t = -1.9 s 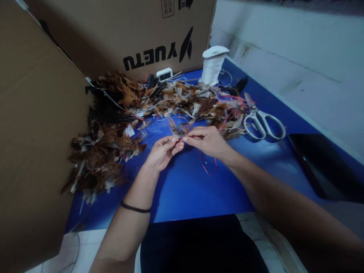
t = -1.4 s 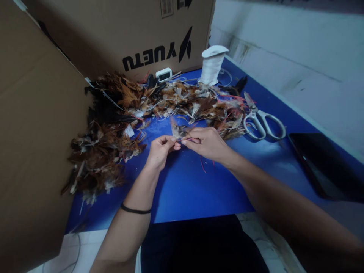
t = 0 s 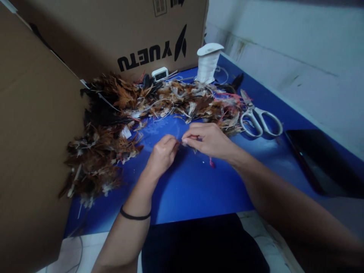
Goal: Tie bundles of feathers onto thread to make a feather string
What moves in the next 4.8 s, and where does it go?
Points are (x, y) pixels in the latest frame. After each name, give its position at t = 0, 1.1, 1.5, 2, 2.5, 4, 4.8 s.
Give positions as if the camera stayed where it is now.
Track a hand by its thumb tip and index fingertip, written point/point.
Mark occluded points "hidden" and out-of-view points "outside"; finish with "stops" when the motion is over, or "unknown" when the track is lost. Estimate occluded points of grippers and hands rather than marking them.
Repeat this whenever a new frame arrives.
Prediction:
small brown and grey feather bundle: (187, 144) (180, 128) (179, 128) (182, 127) (184, 124) (180, 149) (183, 153)
red thread: (210, 160) (194, 160) (195, 161) (194, 161) (194, 158) (208, 160) (210, 161)
left hand: (178, 144)/(181, 147) (170, 135)/(172, 137) (172, 136)/(174, 138) (175, 140)/(178, 137) (172, 135)/(171, 131) (179, 140)/(174, 141) (188, 149)/(182, 151)
right hand: (185, 140)/(184, 143) (176, 137)/(175, 137) (176, 137)/(175, 138) (176, 133)/(179, 140) (181, 132)/(183, 139) (182, 142)/(185, 145) (183, 141)/(181, 145)

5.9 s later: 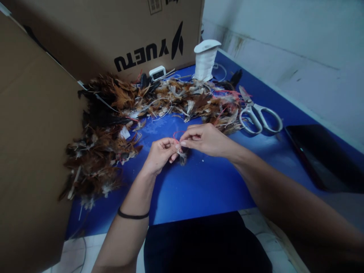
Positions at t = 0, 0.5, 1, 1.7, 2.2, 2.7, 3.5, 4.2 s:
small brown and grey feather bundle: (181, 155) (182, 153) (181, 148) (188, 149) (186, 147) (183, 145) (182, 144) (188, 145)
red thread: (176, 138) (176, 136) (177, 134) (203, 154) (205, 156) (181, 140) (177, 143) (181, 125)
left hand: (182, 144)/(180, 147) (182, 144)/(177, 145) (181, 145)/(176, 144) (179, 143)/(176, 143) (179, 143)/(177, 142) (178, 139)/(174, 140) (173, 137)/(166, 138) (174, 141)/(178, 136)
right hand: (183, 142)/(181, 145) (184, 144)/(184, 147) (184, 138)/(183, 133) (181, 144)/(181, 144) (181, 144)/(180, 143) (181, 142)/(183, 143) (186, 146)/(188, 147) (185, 140)/(188, 141)

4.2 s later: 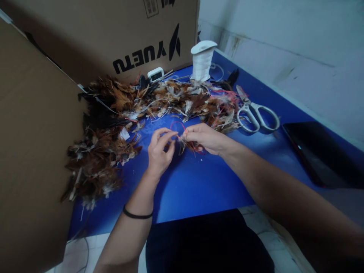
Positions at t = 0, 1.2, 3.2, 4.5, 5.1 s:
small brown and grey feather bundle: (187, 145) (168, 129) (149, 129) (151, 128) (155, 130)
white-handled scissors: (254, 114) (254, 114) (341, 136) (191, 173) (189, 167)
red thread: (179, 125) (189, 123) (190, 157) (187, 141) (199, 142)
left hand: (173, 141)/(176, 136) (172, 137)/(171, 138) (157, 131)/(156, 134) (158, 132)/(158, 135) (162, 133)/(162, 137)
right hand: (183, 140)/(187, 141) (194, 117)/(199, 122) (301, 140)/(308, 130) (183, 160)/(178, 165) (181, 156)/(181, 164)

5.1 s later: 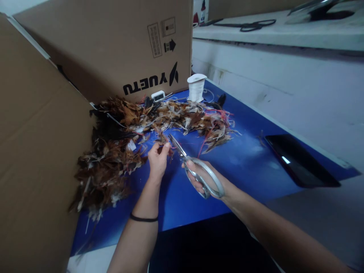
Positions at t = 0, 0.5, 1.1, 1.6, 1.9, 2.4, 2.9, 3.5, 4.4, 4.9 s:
small brown and grey feather bundle: (163, 140) (165, 140) (171, 142) (162, 137) (167, 135) (117, 160) hidden hidden hidden hidden
white-handled scissors: (195, 170) (198, 170) (201, 166) (233, 171) (261, 183) (264, 187) (269, 163) (241, 125) (235, 122) (239, 123)
red thread: (200, 151) (201, 150) (202, 148) (188, 168) (191, 169) (196, 165) stops
left hand: (169, 143)/(169, 147) (171, 144)/(171, 147) (176, 148)/(176, 150) (171, 145)/(166, 144) (169, 145)/(165, 144) (121, 165)/(121, 163) (149, 163)/(151, 158) (184, 161)/(187, 153) (178, 156)/(177, 150) (176, 152)/(175, 147)
right hand: (187, 161)/(187, 169) (192, 158)/(186, 168) (194, 155)/(188, 163) (223, 173)/(227, 166) (256, 184)/(260, 173) (262, 190)/(263, 178) (269, 163)/(275, 154) (239, 125)/(249, 120) (234, 122)/(241, 117) unknown

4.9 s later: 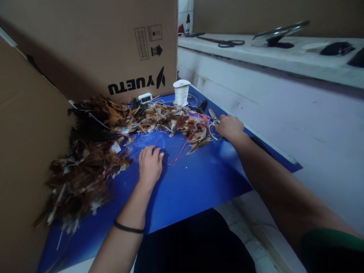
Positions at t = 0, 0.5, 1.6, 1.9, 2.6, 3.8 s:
long dark brown feather bundle: hidden (181, 123) (167, 140) (166, 145) (170, 135) (158, 139)
left hand: (162, 154)/(160, 149) (161, 153)/(161, 150) (165, 153)/(164, 157) (164, 152)/(162, 155) (155, 150)/(152, 145) (162, 152)/(162, 155)

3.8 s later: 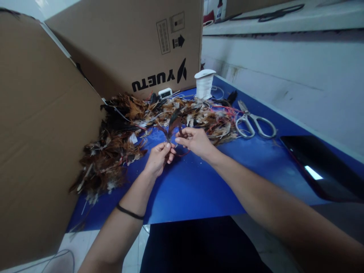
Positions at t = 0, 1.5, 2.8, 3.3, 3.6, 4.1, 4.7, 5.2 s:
long dark brown feather bundle: (170, 130) (180, 132) (172, 129) (159, 125) (158, 123) (157, 123) (164, 127) (167, 130)
left hand: (173, 143)/(174, 147) (177, 147)/(174, 148) (173, 145)/(174, 148) (165, 139)/(166, 140) (164, 139)/(166, 140) (164, 139)/(166, 140) (168, 140)/(169, 141) (170, 142)/(172, 146)
right hand: (175, 140)/(177, 139) (172, 140)/(179, 145) (174, 142)/(174, 143) (186, 126)/(180, 124) (179, 120)/(180, 125) (186, 118)/(180, 114) (184, 134)/(179, 134) (180, 136)/(178, 137)

